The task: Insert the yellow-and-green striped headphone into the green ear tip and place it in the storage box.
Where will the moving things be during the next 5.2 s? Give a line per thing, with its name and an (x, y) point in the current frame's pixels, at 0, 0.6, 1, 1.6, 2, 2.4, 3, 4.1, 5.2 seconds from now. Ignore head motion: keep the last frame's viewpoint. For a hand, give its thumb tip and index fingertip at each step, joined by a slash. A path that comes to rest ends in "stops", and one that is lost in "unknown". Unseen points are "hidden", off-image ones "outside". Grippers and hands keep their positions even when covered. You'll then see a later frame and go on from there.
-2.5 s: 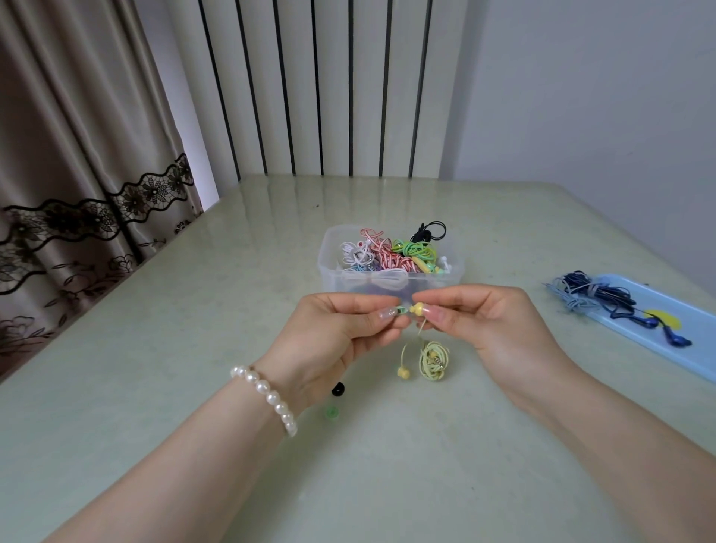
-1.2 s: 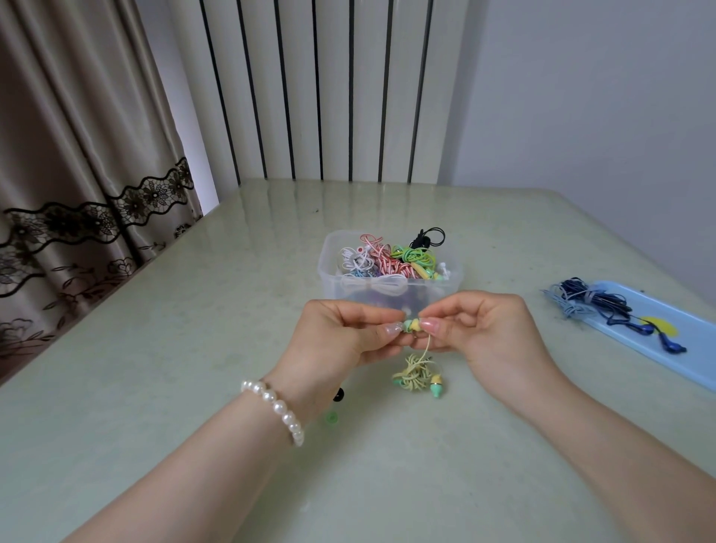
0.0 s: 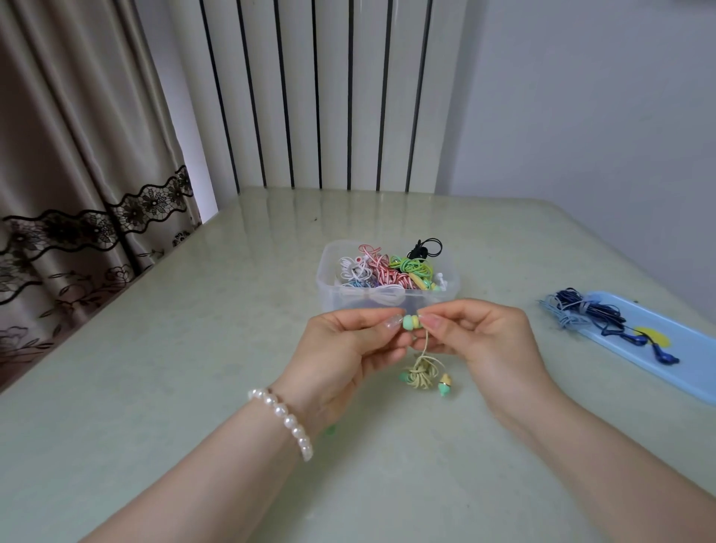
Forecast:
yellow-and-green striped earphones: (423, 373) (439, 390) (438, 394) (420, 394) (408, 391) (410, 398) (407, 389) stops
green ear tip: (408, 322) (413, 326) (417, 330) (415, 331) (391, 333) (378, 359) (393, 395) (392, 394) (391, 385)
green ear tip: (330, 430) (330, 430) (330, 430) (330, 430) (330, 430) (330, 430) hidden (400, 329) (410, 336)
left hand: (401, 328)/(414, 321) (409, 339)/(423, 334) (416, 337)/(412, 330) (404, 340)/(413, 328) (377, 339)/(382, 327) (352, 354)/(359, 348) (341, 430)/(339, 421) (393, 342)/(399, 330) (405, 343)/(409, 335)
right hand: (420, 321)/(416, 316) (426, 331)/(414, 325) (421, 332)/(414, 328) (423, 321)/(412, 322) (407, 366)/(403, 349) (420, 371)/(420, 369) (440, 327)/(415, 336) (416, 321)/(415, 316) (410, 326)/(406, 333)

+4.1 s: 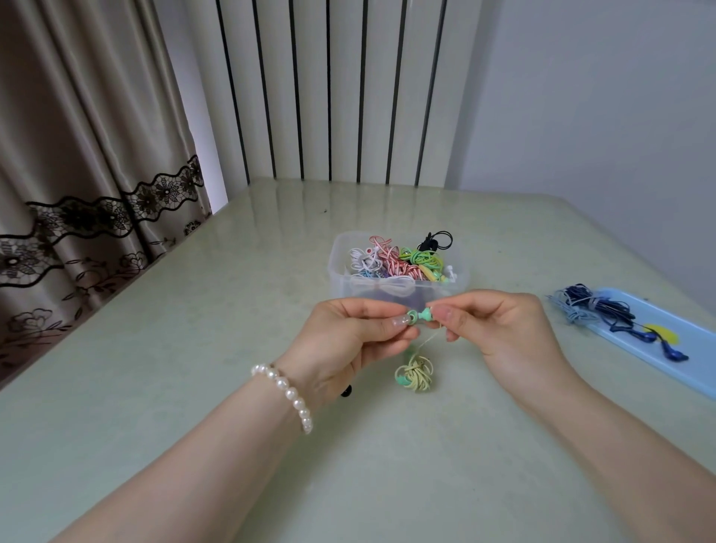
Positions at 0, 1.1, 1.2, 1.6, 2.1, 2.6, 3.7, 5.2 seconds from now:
yellow-and-green striped earphones: (417, 373) (417, 370) (419, 370) (421, 369) (423, 366) (425, 367) (434, 373) (431, 377)
green ear tip: (402, 380) (401, 371) (403, 371) (403, 369) (407, 369) (411, 369) (458, 380) (453, 380)
green ear tip: (412, 317) (420, 325) (420, 322) (423, 316) (426, 308) (434, 307) (437, 315) (429, 311)
left hand: (403, 330)/(410, 319) (416, 332)/(420, 324) (417, 329)/(422, 321) (422, 328)/(424, 319) (422, 324)/(427, 310) (420, 318)/(427, 306) (437, 325)/(433, 329) (422, 317)/(431, 312)
right hand: (427, 310)/(426, 305) (421, 315)/(416, 322) (421, 310)/(416, 319) (428, 307)/(419, 315) (438, 300)/(427, 306) (442, 295)/(437, 307) (433, 305)/(430, 316) (433, 302)/(424, 319)

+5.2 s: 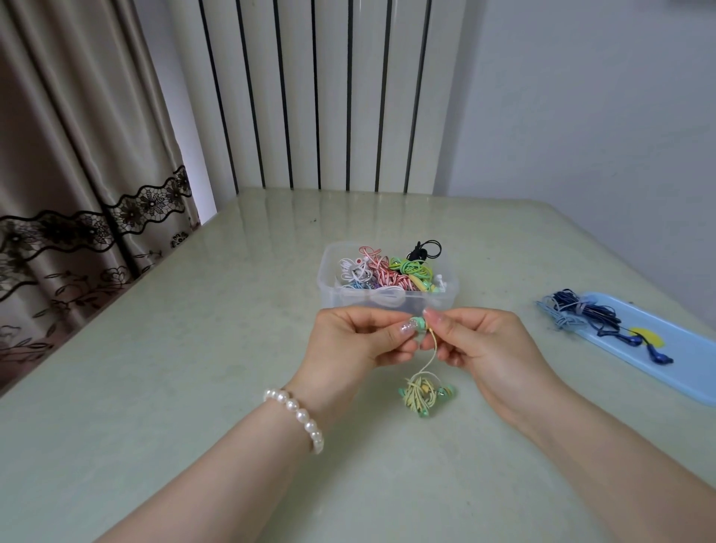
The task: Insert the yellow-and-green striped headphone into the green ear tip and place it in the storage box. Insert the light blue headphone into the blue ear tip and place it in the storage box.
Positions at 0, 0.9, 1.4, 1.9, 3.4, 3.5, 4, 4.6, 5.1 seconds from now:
yellow-and-green striped earphones: (422, 393) (413, 266) (342, 261) hidden (339, 279) stops
green ear tip: (444, 393) (407, 302) (346, 286) hidden hidden hidden hidden hidden hidden
green ear tip: (418, 325) (413, 179) (342, 219) hidden hidden hidden hidden hidden hidden
light blue earphones: (560, 313) (560, 313) (560, 313) (560, 313) (508, 301) (516, 322) (441, 355) (462, 345) (443, 352)
dark blue and black earphones: (603, 319) (603, 319) (603, 319) (603, 319) (530, 328) (512, 330) (432, 377) (454, 379) (446, 390)
left hand: (412, 330)/(420, 325) (348, 326)/(346, 323) (351, 338)/(348, 336) (357, 346)/(352, 338) (380, 349)/(381, 352) (381, 349)/(381, 353) (383, 349)/(386, 341) (414, 325)/(424, 299) (402, 342)/(414, 326)
right hand: (422, 314)/(414, 332) (421, 191)/(417, 197) (349, 219)/(351, 229) (328, 275)/(353, 263) (490, 296)/(495, 293) (493, 286)/(488, 284) (446, 327)/(450, 316) (465, 307)/(457, 294) (466, 287)/(451, 313)

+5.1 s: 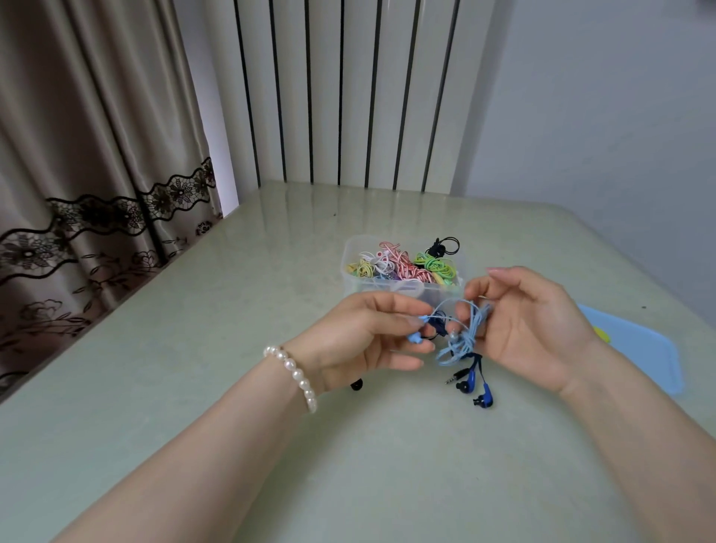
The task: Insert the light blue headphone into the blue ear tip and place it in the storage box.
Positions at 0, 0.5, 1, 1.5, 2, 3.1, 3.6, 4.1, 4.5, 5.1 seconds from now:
light blue earphones: (462, 334) (458, 372) (418, 364) (422, 363) (425, 364) (434, 365) (434, 366) (437, 367) (442, 357) (441, 348)
translucent pale blue ear tip: hidden hidden hidden hidden (397, 312) (419, 317) (421, 322) (427, 325) (430, 317) (434, 303)
left hand: (420, 328)/(432, 314) (419, 331)/(428, 331) (364, 315)/(367, 312) (342, 332)/(343, 321) (393, 321)/(389, 307) (415, 325)/(422, 317) (421, 331)/(425, 322) (425, 333)/(431, 325) (429, 319)/(436, 311) (422, 312)/(424, 302)
right hand: (484, 278)/(469, 302) (422, 330)/(413, 312) (427, 318)/(428, 306) (432, 313)/(425, 308) (435, 317)/(427, 308) (430, 319)/(427, 314) (431, 322)/(426, 319) (431, 323)/(430, 318) (435, 306)/(433, 299) (442, 302)/(432, 301)

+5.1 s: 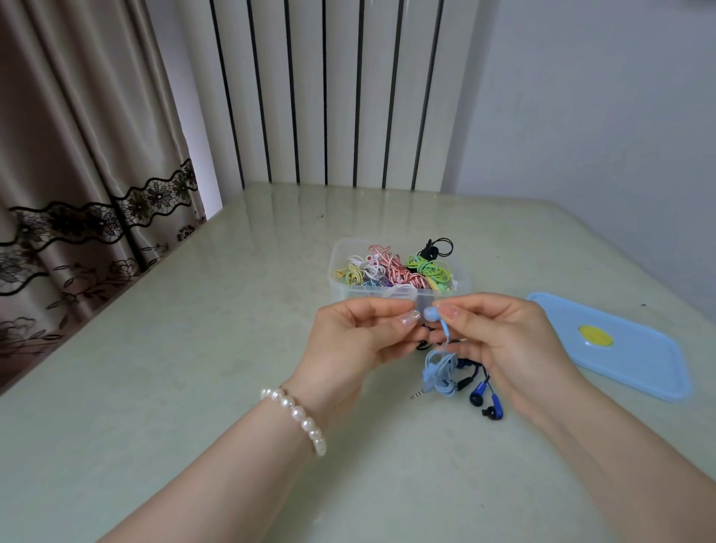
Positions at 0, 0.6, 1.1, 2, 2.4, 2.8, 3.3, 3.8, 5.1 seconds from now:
light blue earphones: (440, 369) (441, 386) (426, 380) (419, 393) (453, 369) (453, 375) (429, 374) (438, 362) (449, 382)
translucent pale blue ear tip: (430, 313) (429, 331) (421, 326) (417, 327) (414, 322) (417, 324) (413, 320) (416, 311) (420, 327)
left hand: (416, 323)/(418, 312) (423, 339)/(419, 332) (419, 332)/(425, 319) (412, 333)/(416, 314) (411, 332)/(412, 313) (413, 332)/(414, 316) (411, 330)/(410, 315) (410, 322)/(418, 309) (414, 329)/(420, 321)
right hand: (438, 312)/(427, 311) (432, 335)/(411, 335) (424, 331)/(417, 335) (422, 379)/(405, 366) (441, 341)/(432, 326) (420, 326)/(420, 316) (416, 322)/(415, 317) (428, 318)/(424, 304) (425, 330)/(421, 318)

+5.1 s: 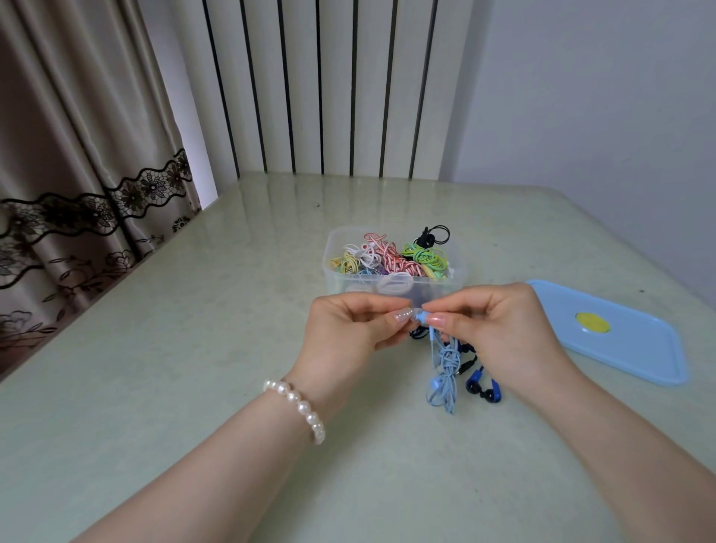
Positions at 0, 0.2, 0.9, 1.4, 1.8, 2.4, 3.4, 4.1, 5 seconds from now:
light blue earphones: (444, 369) (451, 374) (450, 365) (440, 353) (447, 355) (438, 366) (437, 368) (426, 373) (439, 366)
left hand: (409, 317)/(415, 308) (416, 324)/(423, 313) (426, 319)/(436, 303) (419, 308)/(429, 296) (416, 311)/(427, 297) (419, 316)/(423, 296) (417, 324)/(428, 325) (422, 315)/(415, 307) (413, 311)/(419, 299)
right hand: (420, 317)/(416, 306) (424, 319)/(419, 312) (433, 305)/(423, 301) (426, 301)/(423, 296) (434, 297)/(423, 297) (434, 314)/(426, 306) (421, 312)/(417, 306) stops

